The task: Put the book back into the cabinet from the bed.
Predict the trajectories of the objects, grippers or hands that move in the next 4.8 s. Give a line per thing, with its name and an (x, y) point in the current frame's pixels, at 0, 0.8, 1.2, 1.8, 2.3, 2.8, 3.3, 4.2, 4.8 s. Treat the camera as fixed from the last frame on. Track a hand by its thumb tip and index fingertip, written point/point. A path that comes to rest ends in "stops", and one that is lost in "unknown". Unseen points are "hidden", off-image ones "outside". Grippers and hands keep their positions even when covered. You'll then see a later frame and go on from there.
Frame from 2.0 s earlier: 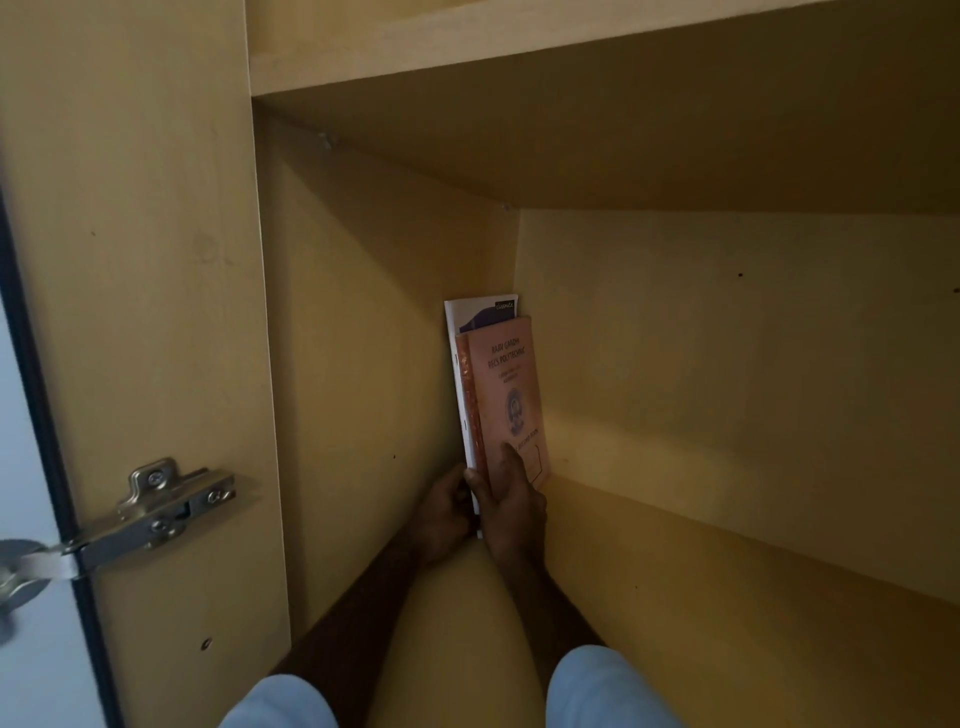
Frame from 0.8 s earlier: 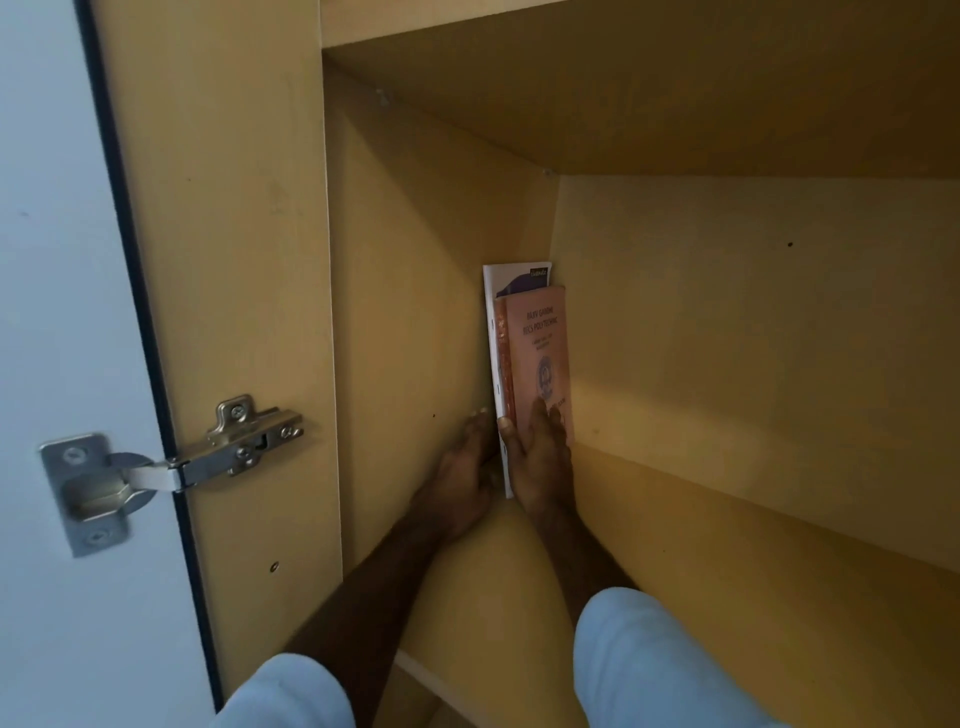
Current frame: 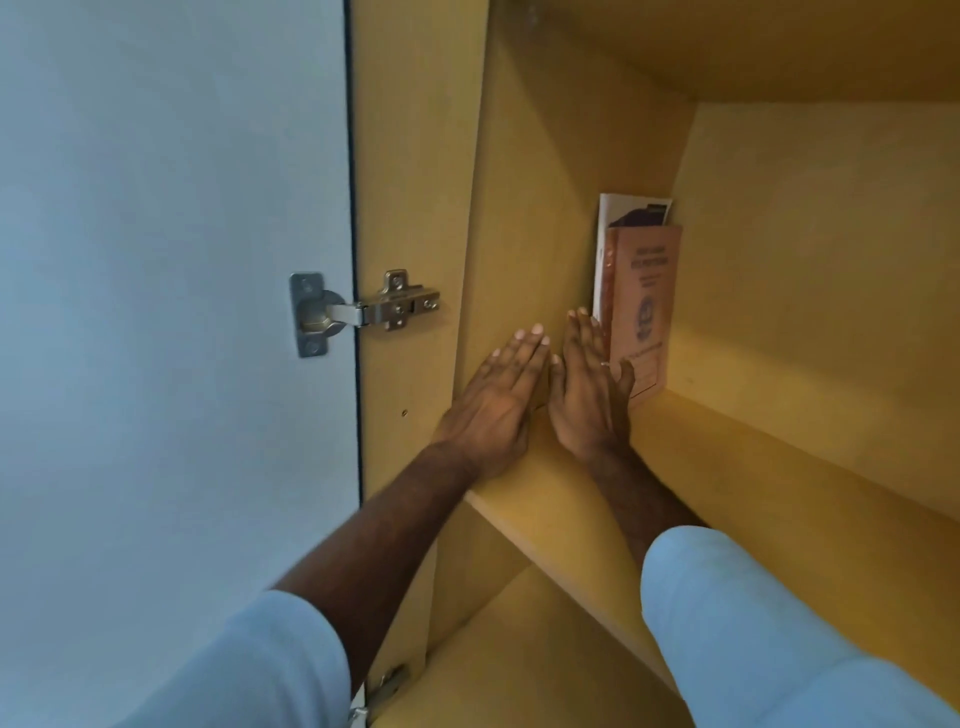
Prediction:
left hand: (524, 409)/(542, 340) outside outside unknown
right hand: (561, 356)/(575, 315) (71, 569)/(61, 478) outside unknown

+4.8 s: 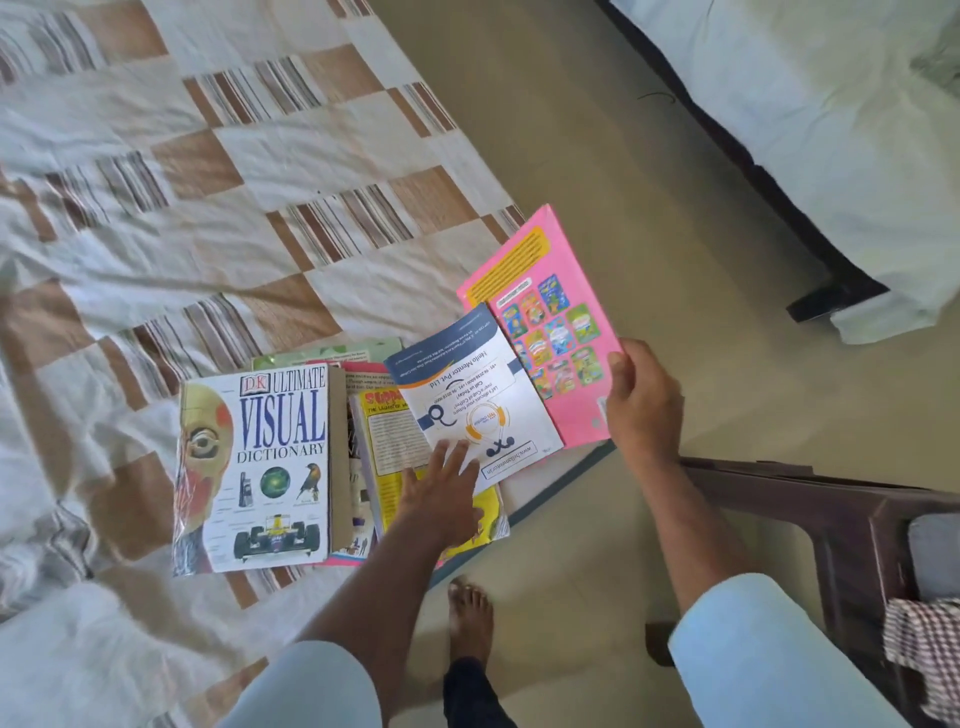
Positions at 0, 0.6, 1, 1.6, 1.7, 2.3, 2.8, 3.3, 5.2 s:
pink English worksheets book: (546, 333) (629, 320) (430, 442) (351, 489) (344, 491) (211, 549) (173, 569) (158, 580) (61, 599)
pink Copy Colour book: (360, 371) (360, 371) (360, 371) (360, 371) (360, 371) (360, 371) (360, 371) (360, 371) (329, 439)
Visual Dictionary book: (255, 468) (255, 468) (244, 469) (151, 467) (152, 468) (132, 425) stops
white and blue booklet: (473, 398) (470, 420) stops
Winner's Manual book: (357, 480) (357, 480) (357, 480) (357, 480) (357, 480) (357, 480) (319, 489) (317, 484) (392, 455)
left hand: (488, 496)/(479, 449) (456, 461)/(458, 477) (325, 542)/(348, 513) (254, 528)/(279, 523) (248, 510)/(277, 510) (133, 600)/(135, 562) (103, 611)/(99, 582) (83, 621)/(81, 589) outside
right hand: (629, 354)/(623, 350) (735, 392)/(718, 378) (510, 465)/(494, 468) (436, 511)/(422, 514) (424, 519)/(411, 518) (299, 581)/(295, 572) (339, 553)/(365, 539) (306, 512)/(358, 519) (250, 555)/(265, 528)

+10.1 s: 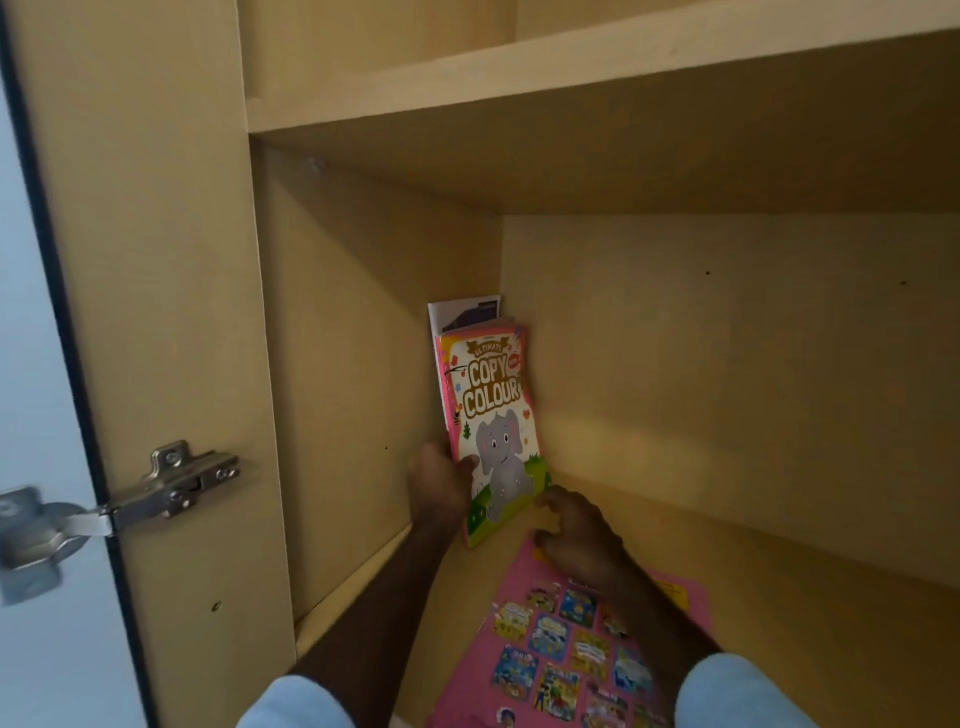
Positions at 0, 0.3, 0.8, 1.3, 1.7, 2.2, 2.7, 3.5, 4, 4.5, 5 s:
pink English worksheets book: (570, 648) (570, 648) (585, 699) (589, 689) (590, 702) (593, 688) (566, 526) (610, 499) (551, 441) (507, 415) (505, 414)
pink Copy Colour book: (495, 432) (500, 426) (502, 430) (498, 418) (470, 371) stops
left hand: (472, 457)/(463, 441) (481, 450)/(462, 451) (466, 498)/(467, 497) (475, 493)/(473, 495) (521, 591)/(516, 581) outside (469, 527)/(487, 528) (487, 508)/(494, 511) (480, 450)/(483, 429) (486, 441)/(476, 432) (484, 445)/(466, 459)
right hand: (530, 538)/(531, 509) (558, 552)/(555, 537) (596, 566)/(596, 549) (603, 582)/(599, 550) (689, 620)/(652, 578) (673, 577)/(691, 566) (708, 509)/(670, 523) (674, 478)/(679, 455) (576, 427)/(610, 384) (499, 527)/(519, 468) (484, 518)/(513, 460)

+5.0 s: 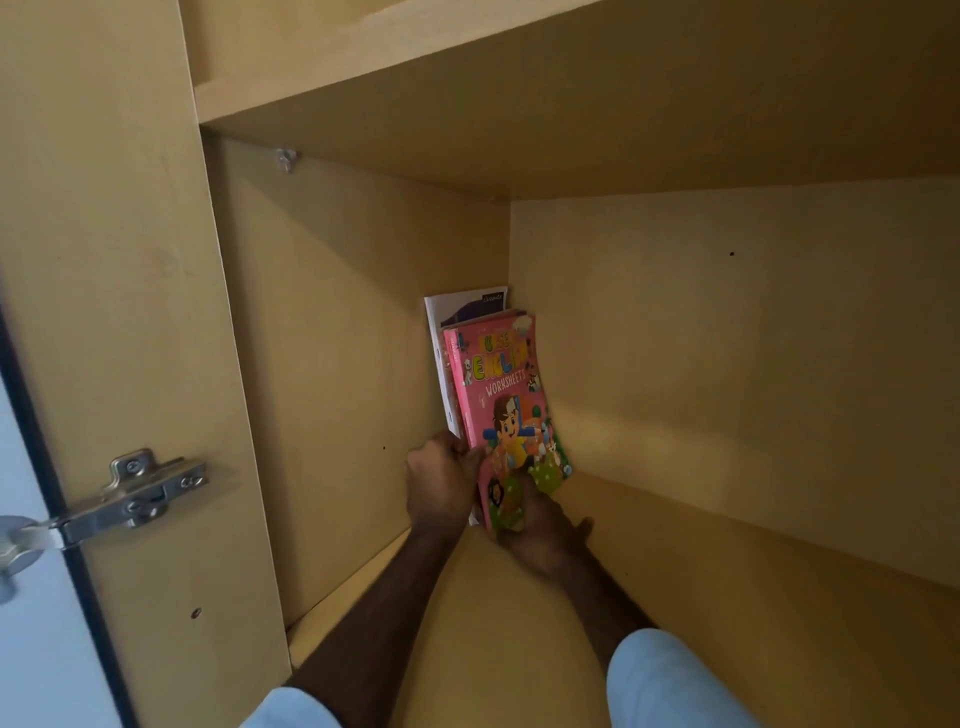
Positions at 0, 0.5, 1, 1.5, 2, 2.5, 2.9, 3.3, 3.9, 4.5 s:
left hand: (485, 444)/(466, 459) (474, 442)/(437, 464) (414, 444)/(387, 379) (31, 723)/(26, 601) unknown
right hand: (486, 520)/(519, 459) (487, 509)/(524, 450) (445, 415)/(464, 360) (149, 521)/(144, 423) unknown

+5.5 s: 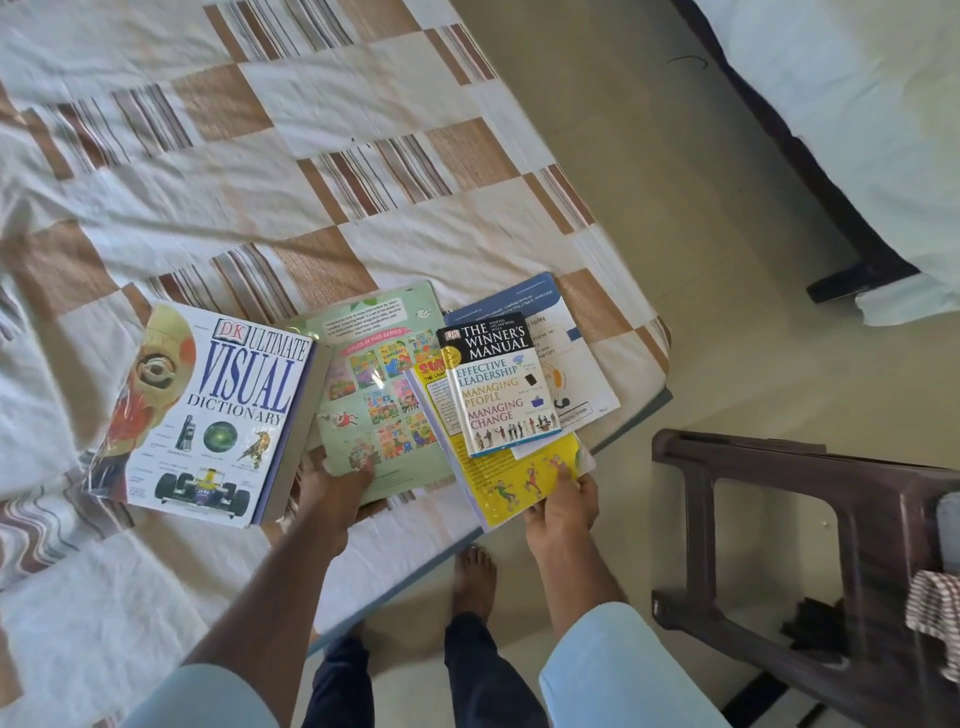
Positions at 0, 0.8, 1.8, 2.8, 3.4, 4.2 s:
white and blue booklet: (567, 354) (573, 356) (621, 399) (495, 398) stops
yellow paperback book: (513, 468) (505, 457) (505, 457) (541, 457) (620, 527) (885, 679)
light green activity book: (378, 393) (406, 486) (324, 488) (339, 505) (341, 515) (663, 632)
left hand: (376, 464)/(345, 449) (370, 502)/(374, 484) (284, 507)/(283, 488) (288, 516)/(295, 492) (278, 528)/(288, 504) (626, 643)/(634, 598)
right hand: (554, 464)/(561, 460) (577, 431)/(598, 427) (643, 453)/(664, 436) (581, 457)/(586, 442) (701, 586)/(705, 568) outside

